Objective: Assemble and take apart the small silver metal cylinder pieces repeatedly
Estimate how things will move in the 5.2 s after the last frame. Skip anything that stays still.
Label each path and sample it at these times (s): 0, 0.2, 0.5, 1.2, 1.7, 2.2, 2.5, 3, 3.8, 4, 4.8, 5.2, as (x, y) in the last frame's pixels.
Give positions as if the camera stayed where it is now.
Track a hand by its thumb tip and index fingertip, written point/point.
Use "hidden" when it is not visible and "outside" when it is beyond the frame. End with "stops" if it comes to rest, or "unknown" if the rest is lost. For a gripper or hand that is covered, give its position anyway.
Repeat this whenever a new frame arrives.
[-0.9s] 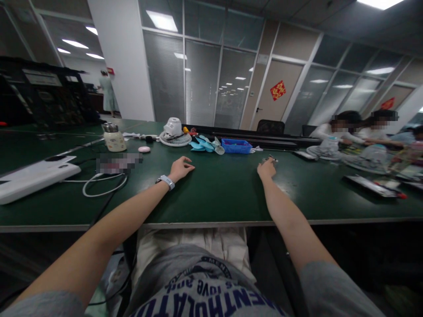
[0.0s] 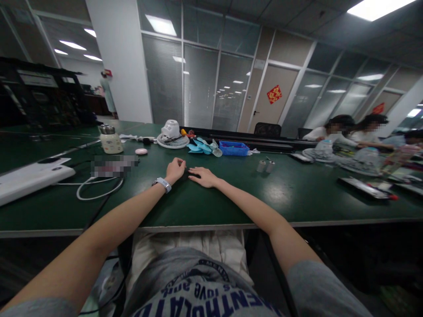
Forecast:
tiny metal pin: (195, 170) (196, 170) (237, 157) (219, 165) (264, 155) (263, 158) (261, 158) (261, 158) (263, 157) (262, 158) hidden hidden
right hand: (189, 178)/(186, 172) (197, 171)/(195, 170) (238, 157)/(237, 156) (222, 167)/(218, 165) (266, 158)/(264, 155) (264, 158)/(263, 157) (263, 159)/(261, 158) (263, 159)/(261, 157) (264, 160)/(262, 157) (265, 161)/(262, 157) (263, 161)/(259, 157) (259, 164)/(263, 157)

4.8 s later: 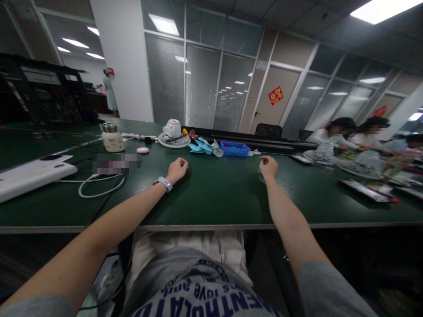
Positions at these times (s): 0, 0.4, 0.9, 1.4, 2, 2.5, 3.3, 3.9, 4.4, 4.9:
small silver metal cylinder: (261, 166) (261, 164) (260, 164) (205, 166) (203, 169) (201, 169) (249, 161) (248, 165) stops
tiny metal pin: hidden hidden hidden hidden hidden (192, 160) (190, 165) (193, 167) (195, 168) (250, 153)
left hand: (187, 163)/(187, 164) (187, 163)/(186, 163) (187, 164)/(186, 163) (197, 161)/(194, 157) (202, 163)/(198, 156) (192, 158)/(186, 153) (190, 164)/(186, 161) (178, 161)/(183, 160) stops
right hand: (263, 161)/(260, 158) (259, 165)/(264, 158) (256, 165)/(266, 158) (200, 169)/(205, 156) (196, 174)/(199, 161) (195, 174)/(197, 162) (246, 165)/(253, 159) (189, 175)/(183, 168) (200, 171)/(193, 168) (254, 158)/(252, 157)

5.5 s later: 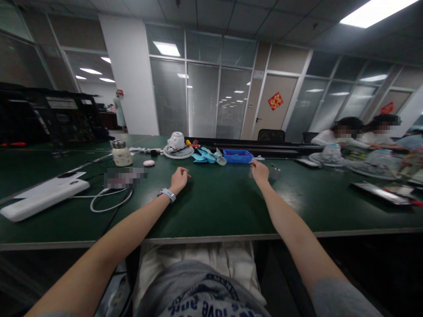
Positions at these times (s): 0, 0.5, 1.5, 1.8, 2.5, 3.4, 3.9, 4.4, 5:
small silver metal cylinder: (252, 172) (252, 172) (252, 170) (233, 166) (202, 176) (213, 171) (258, 171) stops
tiny metal pin: (251, 163) (252, 163) hidden hidden hidden (196, 179) (196, 179) (194, 180) (201, 177)
left hand: (185, 172)/(187, 171) (185, 172)/(187, 171) (185, 173)/(188, 172) (188, 173)/(189, 172) (203, 172)/(200, 167) (196, 179)/(191, 173) (197, 179)/(192, 172) (184, 168)/(182, 170) (183, 171)/(181, 169)
right hand: (253, 165)/(250, 163) (255, 165)/(251, 163) (249, 172)/(253, 167) (229, 168)/(234, 160) (199, 182)/(201, 165) (209, 174)/(215, 160) (255, 173)/(263, 165) (210, 175)/(208, 168) (206, 178)/(200, 177)

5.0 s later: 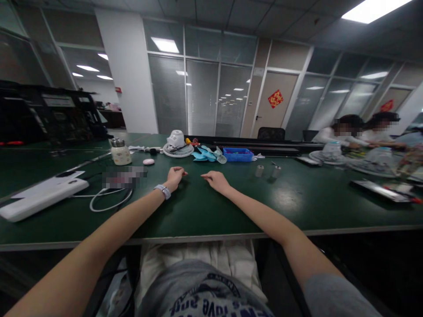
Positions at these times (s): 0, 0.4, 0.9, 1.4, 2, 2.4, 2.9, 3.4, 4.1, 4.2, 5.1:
small silver metal cylinder: (259, 172) (259, 172) (259, 172) (259, 172) (260, 170) (248, 167) (203, 177) (203, 174) (232, 163) (250, 163) (263, 171)
tiny metal pin: (202, 176) (259, 158) (259, 160) hidden hidden hidden hidden hidden (197, 178) (196, 175) (193, 180)
left hand: (183, 170)/(181, 168) (185, 171)/(182, 169) (184, 171)/(182, 169) (185, 171)/(183, 169) (185, 171)/(183, 170) (186, 171)/(184, 169) (200, 170)/(196, 163) (203, 169)/(199, 163) (197, 177)/(192, 172) (196, 174)/(192, 171) (179, 172)/(186, 173)
right hand: (207, 177)/(201, 175) (262, 163)/(258, 157) (262, 164)/(258, 160) (262, 164)/(258, 160) (255, 173)/(258, 170) (243, 170)/(247, 167) (195, 181)/(197, 174) (197, 178)/(204, 176) (228, 163)/(233, 162) (246, 161)/(251, 161) (199, 180)/(195, 174)

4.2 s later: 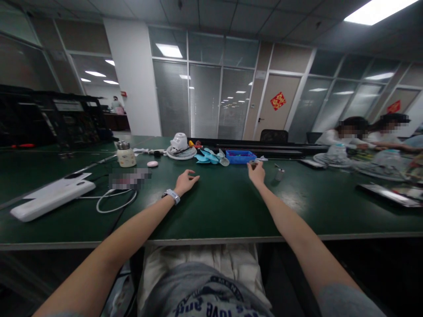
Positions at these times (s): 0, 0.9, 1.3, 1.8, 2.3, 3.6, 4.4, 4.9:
small silver metal cylinder: (253, 166) (266, 174) (266, 174) (266, 174) hidden (266, 173) (213, 174) (209, 178)
tiny metal pin: (199, 178) (196, 183) (196, 183) (196, 184) (256, 159) hidden hidden hidden
left hand: (199, 177)/(195, 174) (183, 174)/(189, 175) (184, 175)/(189, 176) (185, 176)/(190, 176) (185, 176)/(190, 176) (186, 176)/(191, 176) (199, 173)/(198, 173) (206, 174)/(205, 171)
right hand: (248, 164)/(254, 164) (202, 183)/(198, 176) (198, 187)/(193, 178) (199, 186)/(193, 185) (257, 163)/(254, 158) (260, 173)/(268, 170) (207, 177)/(212, 172) (201, 183)/(205, 177)

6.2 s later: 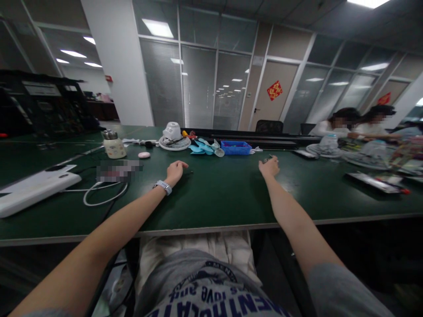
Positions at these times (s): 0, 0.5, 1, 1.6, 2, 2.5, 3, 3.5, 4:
small silver metal cylinder: (265, 161) (265, 165) (265, 165) (265, 165) (265, 165) (263, 161) (204, 168) stops
tiny metal pin: (192, 173) (197, 170) (202, 168) (266, 155) hidden hidden hidden hidden (194, 169)
left hand: (180, 164)/(187, 167) (179, 167)/(184, 171) (179, 167)/(183, 171) (180, 168)/(184, 171) (180, 167)/(184, 171) (181, 168)/(185, 172) (198, 163)/(195, 157) (202, 164)/(198, 155) (194, 168)/(189, 163)
right hand: (260, 161)/(269, 157) (191, 179)/(186, 173) (212, 168)/(204, 167) (269, 159)/(265, 154) (268, 159)/(266, 154) (256, 161)/(264, 156) (198, 171)/(201, 159) (198, 173)/(199, 156) (201, 170)/(201, 155)

